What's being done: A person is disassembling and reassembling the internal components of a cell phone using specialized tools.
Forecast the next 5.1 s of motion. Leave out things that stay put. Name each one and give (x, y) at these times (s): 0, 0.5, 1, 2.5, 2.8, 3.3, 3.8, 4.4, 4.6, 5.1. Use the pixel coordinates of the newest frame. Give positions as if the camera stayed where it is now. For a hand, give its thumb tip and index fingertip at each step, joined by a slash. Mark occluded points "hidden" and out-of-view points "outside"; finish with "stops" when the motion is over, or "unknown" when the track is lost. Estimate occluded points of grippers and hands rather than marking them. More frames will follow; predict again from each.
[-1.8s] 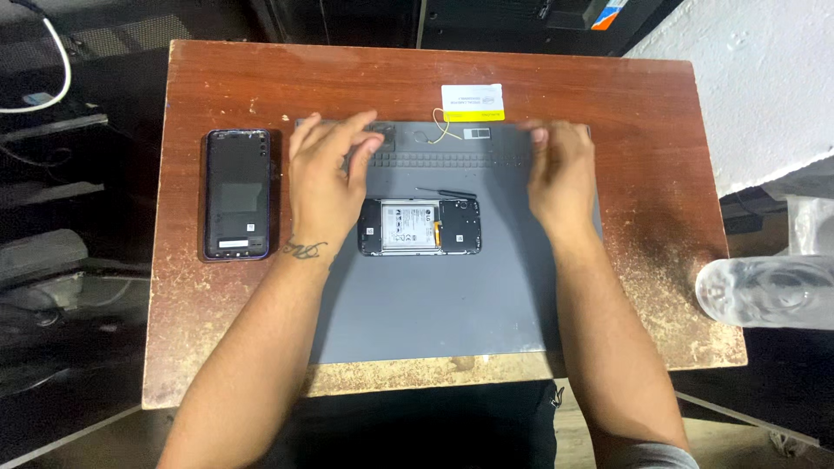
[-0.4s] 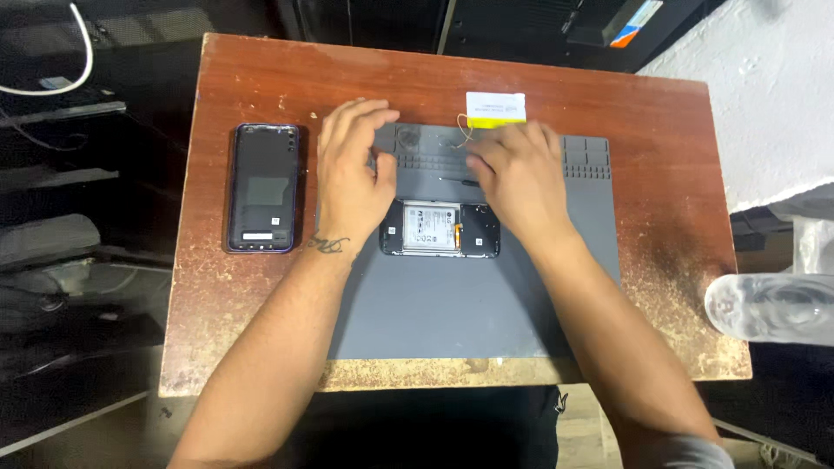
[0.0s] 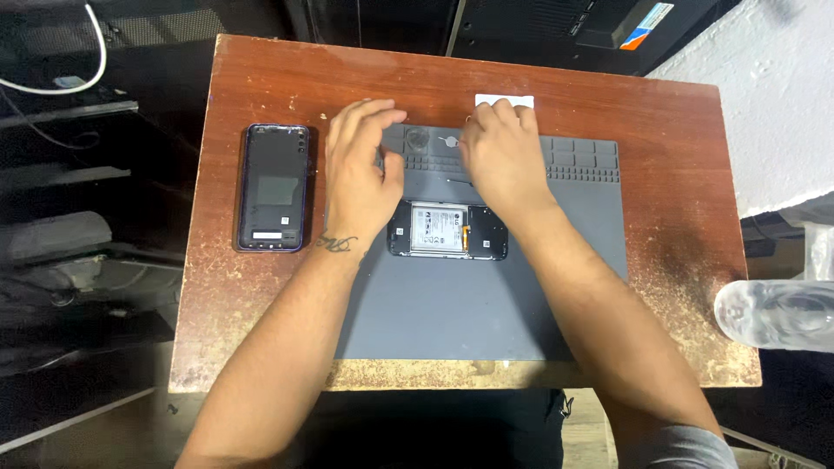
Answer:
opened phone with exposed battery: (447, 231) (447, 231) (447, 231) (447, 231) (450, 231) (452, 239) (450, 250) (475, 263) stops
small black screwdriver: (461, 182) (461, 182) (461, 182) (526, 192) (533, 196) (551, 188) (544, 191) (533, 212) (527, 222) (520, 225)
SIM ejector pin with yellowish loop: (459, 138) (381, 136) (404, 143) stops
left hand: (384, 151)/(405, 117) (325, 147)/(292, 82) (346, 145)/(334, 90) (408, 177)/(445, 147) (465, 262)/(469, 200) (465, 269)/(429, 207) (415, 259)/(437, 187) (449, 251)/(455, 191) (439, 180)/(435, 164) (450, 200)/(449, 196)
right hand: (464, 145)/(470, 139) (379, 112)/(379, 116) (447, 146)/(449, 137) (521, 195)/(523, 172) (523, 199)/(532, 181) (533, 191)/(550, 178) (531, 192)/(545, 178) (515, 217)/(531, 207) (508, 227)/(522, 221) (503, 232)/(515, 224)

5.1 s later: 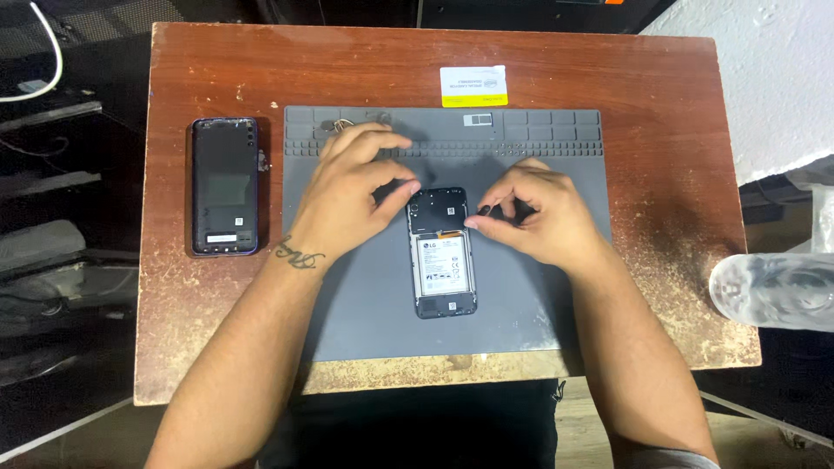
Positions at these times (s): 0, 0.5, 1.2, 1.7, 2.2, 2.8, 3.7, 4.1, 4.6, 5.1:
left hand: (412, 187)/(410, 183) (435, 209)/(435, 204) (458, 226)/(459, 216) (468, 230)/(469, 223) stops

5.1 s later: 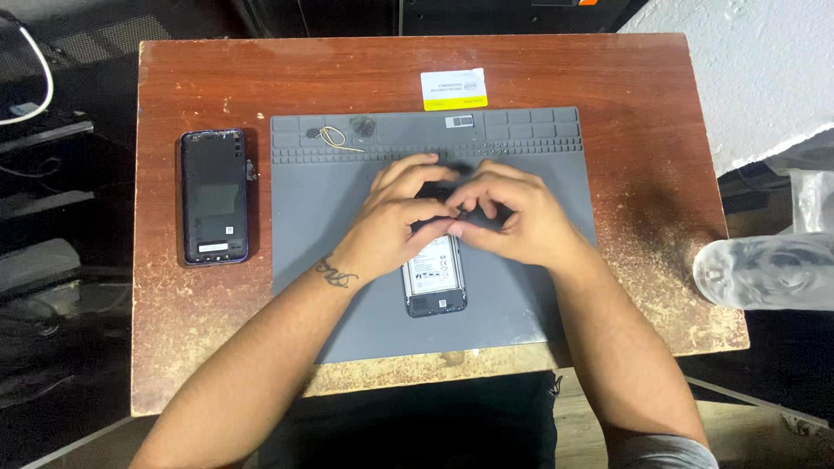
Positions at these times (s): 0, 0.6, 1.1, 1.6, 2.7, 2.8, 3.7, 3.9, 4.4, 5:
small black screwdriver: (461, 215) (461, 214) (460, 214) (461, 211) (513, 157) (516, 155) hidden hidden hidden hidden
left hand: (454, 223)/(453, 218) (455, 228)/(452, 218) (454, 230)/(452, 221) (452, 228)/(450, 217) (458, 224)/(454, 223) (462, 223)/(457, 222) (440, 192)/(441, 192) (434, 183)/(437, 179) (365, 141)/(371, 134) (370, 142)/(376, 137)
right hand: (446, 226)/(452, 206) (444, 226)/(456, 209) (452, 218)/(455, 212) (448, 217)/(452, 210) (519, 143)/(522, 133) (523, 139)/(526, 129) (447, 192)/(449, 191) (465, 181)/(470, 180) (528, 147)/(529, 140) (546, 134)/(540, 126)

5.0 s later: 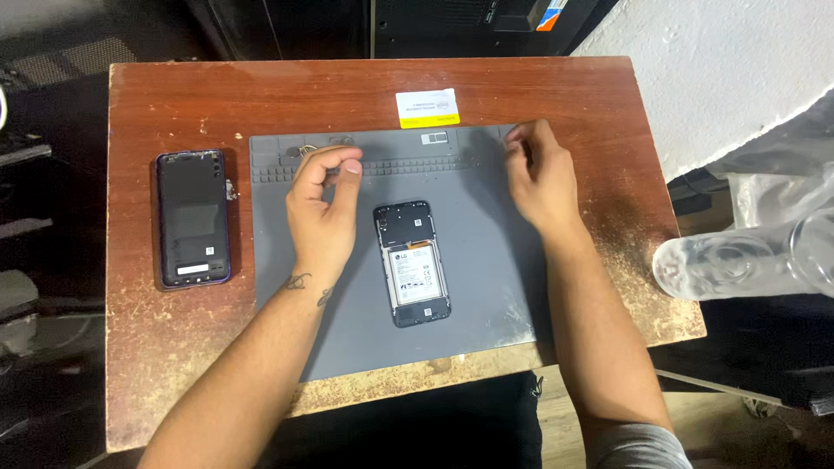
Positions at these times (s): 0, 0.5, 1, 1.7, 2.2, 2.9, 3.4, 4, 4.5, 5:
small black screwdriver: hidden (469, 190) (442, 207) (444, 199) (438, 204) (436, 203) (434, 208) (436, 200) stops
left hand: (353, 159)/(358, 154) (376, 172)/(380, 182) (386, 182)/(388, 174) (401, 210)/(393, 207) (403, 212)/(399, 210) (405, 213)/(403, 211) (429, 216)/(430, 208) (432, 209)/(430, 201) stops
right hand: (515, 147)/(510, 140) (454, 192)/(467, 185) (436, 208)/(440, 197) (448, 188)/(449, 181) (439, 198)/(436, 187) (433, 204)/(428, 195) (431, 207)/(430, 199) (437, 195)/(429, 189) (438, 193)/(433, 187) (433, 200)/(446, 188)

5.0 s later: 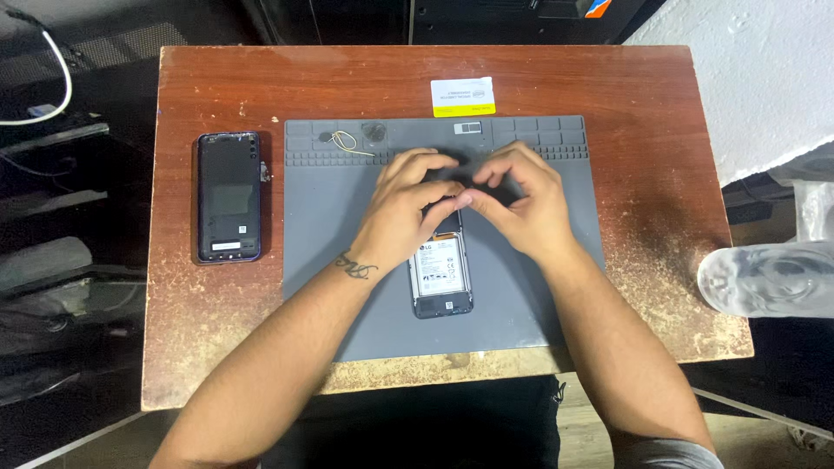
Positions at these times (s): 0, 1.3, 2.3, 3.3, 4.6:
small black screwdriver: (469, 188) (471, 187) (402, 140) (404, 142) (463, 170)
left hand: (460, 201)/(463, 193) (462, 205)/(464, 195) (402, 157)/(405, 157) (404, 157)/(404, 156) (438, 186)/(444, 175)
right hand: (461, 190)/(475, 178) (460, 191)/(474, 186) (465, 208)/(465, 199) (536, 157)/(533, 156) (475, 183)/(483, 160)

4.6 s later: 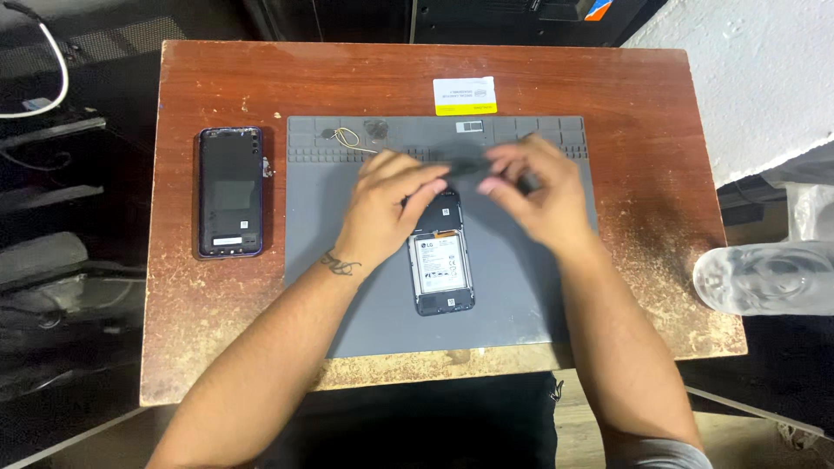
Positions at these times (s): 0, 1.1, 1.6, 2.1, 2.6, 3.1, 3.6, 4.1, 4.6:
left hand: (441, 182)/(447, 172) (436, 197)/(435, 191) (436, 198)/(436, 192) (436, 198)/(435, 192) (461, 187)/(459, 179) stops
right hand: (478, 180)/(486, 157) (472, 174)/(470, 161) (471, 177)/(468, 163) (463, 180)/(455, 167) (463, 176)/(455, 163) (457, 172)/(463, 168) (461, 171)/(470, 161) (457, 176)/(467, 166) (458, 182)/(469, 164)

